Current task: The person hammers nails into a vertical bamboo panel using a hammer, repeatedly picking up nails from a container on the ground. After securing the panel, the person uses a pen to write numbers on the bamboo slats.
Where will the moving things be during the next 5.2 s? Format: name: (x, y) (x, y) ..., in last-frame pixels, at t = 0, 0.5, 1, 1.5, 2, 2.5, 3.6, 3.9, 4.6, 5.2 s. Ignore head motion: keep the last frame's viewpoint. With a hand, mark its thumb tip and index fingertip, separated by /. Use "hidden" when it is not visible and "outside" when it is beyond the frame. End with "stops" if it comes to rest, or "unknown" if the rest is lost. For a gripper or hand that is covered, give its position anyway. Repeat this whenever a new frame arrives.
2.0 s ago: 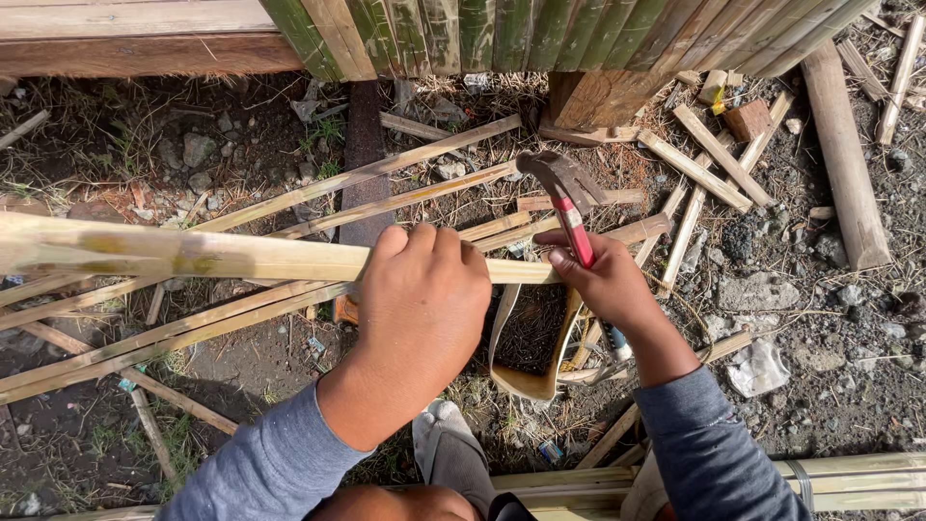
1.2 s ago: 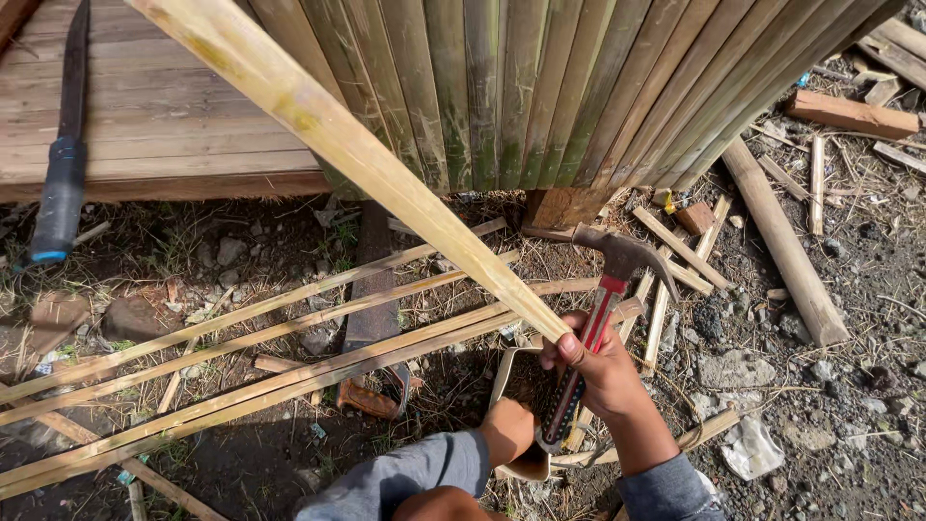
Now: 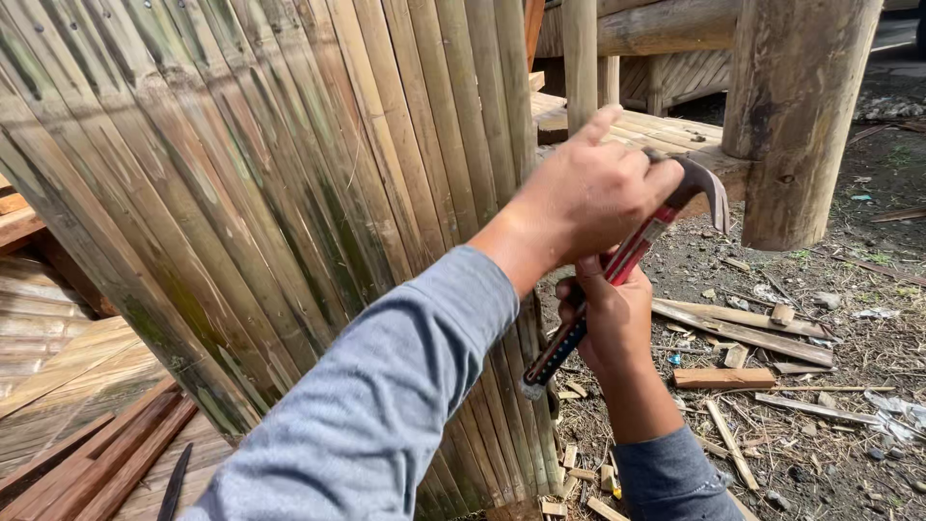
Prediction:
red-handled claw hammer: (631, 258) (661, 249) (646, 240) (735, 225) (630, 333) (606, 342) (685, 384) (665, 375) (617, 324) (621, 382)
pale bamboo slat with olive stain: (580, 58) (581, 45) (598, 69) (587, 83) (581, 97) (535, 116) (598, 224) (595, 227) (600, 226) hidden
left hand: (658, 179)/(655, 175) (632, 130)/(648, 117) (639, 184)/(657, 182) (607, 222)/(615, 229) (601, 223)/(607, 234) (560, 204)/(562, 179) (598, 197)/(590, 171) (600, 196)/(586, 171) (605, 203)/(587, 183) (574, 235)/(591, 212)
right hand: (585, 253)/(582, 255) (609, 244)/(602, 250) (600, 234)/(585, 246) (726, 263)/(715, 234) (637, 380)/(595, 394) (612, 372)/(583, 389) (668, 407)/(621, 385) (657, 399)/(612, 393) (612, 363)/(580, 375) (618, 413)/(586, 422)

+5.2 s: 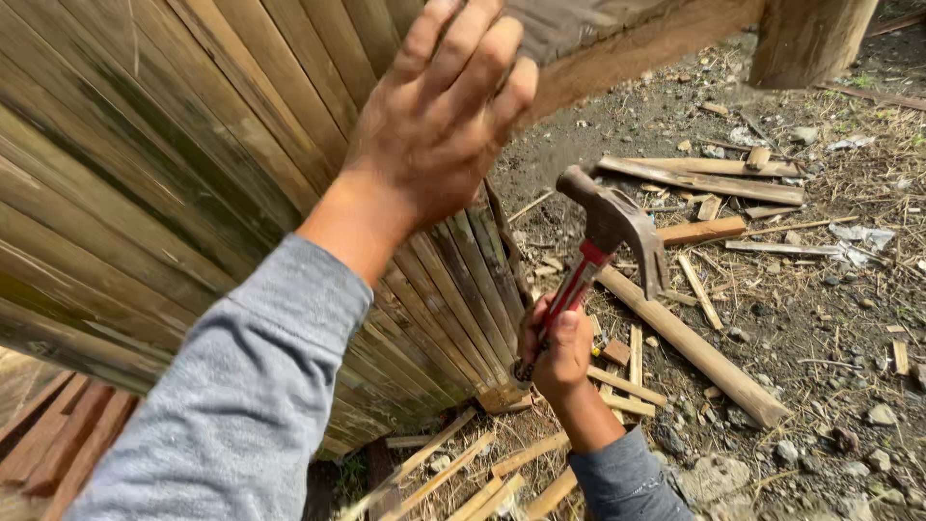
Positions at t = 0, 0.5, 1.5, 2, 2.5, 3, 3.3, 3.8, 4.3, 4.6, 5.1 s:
red-handled claw hammer: (577, 282) (522, 413) outside outside outside outside outside hidden outside outside (623, 136)
left hand: (496, 104)/(521, 60) (492, 503)/(492, 506) outside unknown
right hand: (568, 321)/(536, 325) (526, 438)/(522, 461) (508, 106)/(500, 84) outside outside outside outside outside outside outside (567, 225)/(554, 207)

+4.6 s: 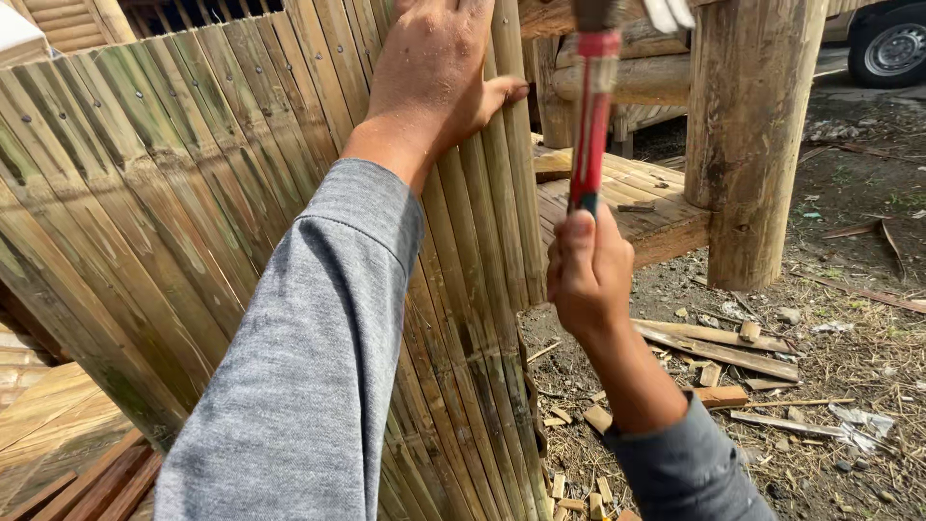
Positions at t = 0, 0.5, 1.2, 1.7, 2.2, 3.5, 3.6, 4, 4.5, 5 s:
red-handled claw hammer: (590, 133) (637, 336) outside outside outside (581, 506) (608, 472) (646, 330) (695, 307) (681, 301)
pale bamboo slat with olive stain: (515, 113) (496, 123) stops
tan bamboo slat: hidden hidden outside outside outside (480, 263) (505, 243) (589, 133) (690, 96) (672, 116)
left hand: (520, 86)/outside (440, 297)/(439, 275) outside outside outside outside outside (666, 249)/(671, 240) (657, 204)/(675, 200) (670, 211)/(681, 207)
right hand: (580, 234)/(564, 244) (612, 387)/(596, 376) outside outside outside (555, 504)/(550, 508) (583, 454)/(578, 456) (603, 310)/(594, 301) (625, 283)/(622, 284) (622, 275)/(613, 280)

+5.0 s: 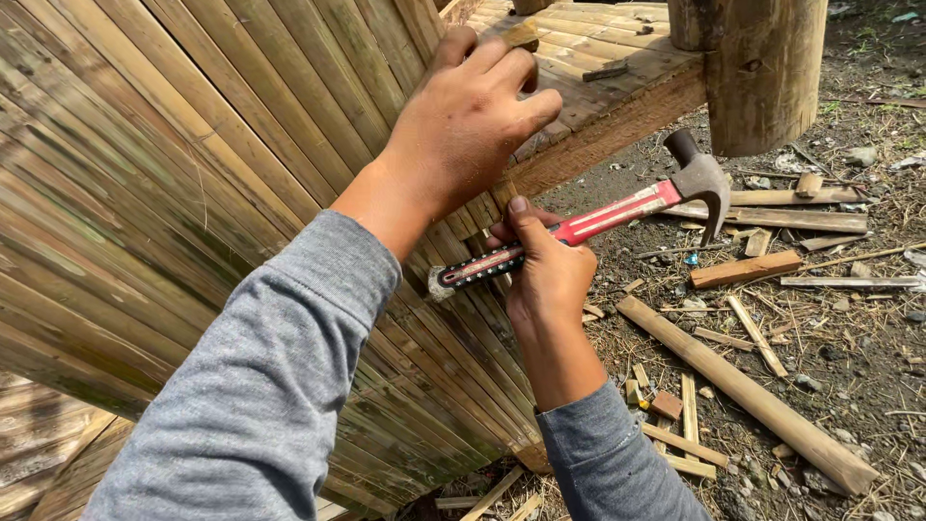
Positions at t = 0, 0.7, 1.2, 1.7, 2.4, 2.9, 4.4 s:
red-handled claw hammer: (596, 223) (591, 324) (564, 309) (636, 382) (601, 354) (634, 384) (580, 403)
tan bamboo slat: (422, 22) (454, 82) (442, 116) (523, 201) (454, 86) (469, 74) hidden
left hand: (533, 126)/(542, 118) (515, 208)/(511, 206) (510, 203)/(508, 201) (513, 177)/(514, 164) (504, 164)/(518, 162) (503, 163)/(525, 167) outside
right hand: (521, 205)/(521, 210) (579, 356)/(553, 353) (543, 343)/(532, 352) (604, 392)/(579, 377) (569, 375)/(551, 356) (593, 377)/(576, 361) (568, 439)/(569, 441)

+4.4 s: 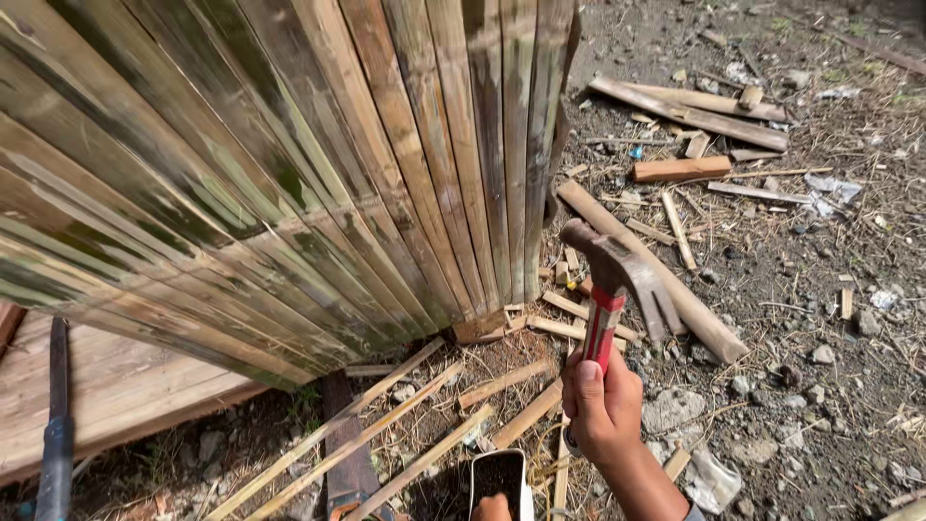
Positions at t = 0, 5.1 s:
red-handled claw hammer: (599, 336) outside
left hand: (503, 488)/(501, 494) outside
right hand: (586, 375)/(575, 372) outside

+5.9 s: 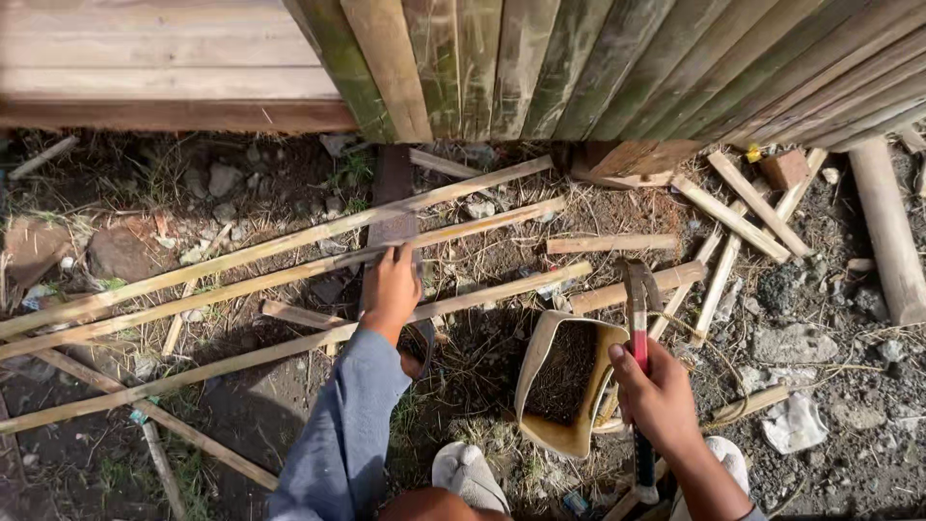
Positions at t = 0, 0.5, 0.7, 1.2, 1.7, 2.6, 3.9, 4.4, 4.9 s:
red-handled claw hammer: (639, 355) (643, 372) (644, 354) (645, 303) (664, 312) (779, 234) hidden hidden hidden
yellow-green bamboo slat: (275, 353) (275, 353) (311, 345) (342, 327) (310, 350) outside hidden hidden hidden
left hand: (411, 271)/(407, 244) (454, 295)/(446, 273) (460, 326)/(457, 315) (562, 391)/(566, 385) (581, 399)/(578, 395) outside unknown
right hand: (615, 349)/(620, 369) (616, 361)/(619, 380) (616, 348)/(618, 351) (622, 288)/(618, 283) (637, 300)/(630, 296) (772, 208)/(739, 199) unknown

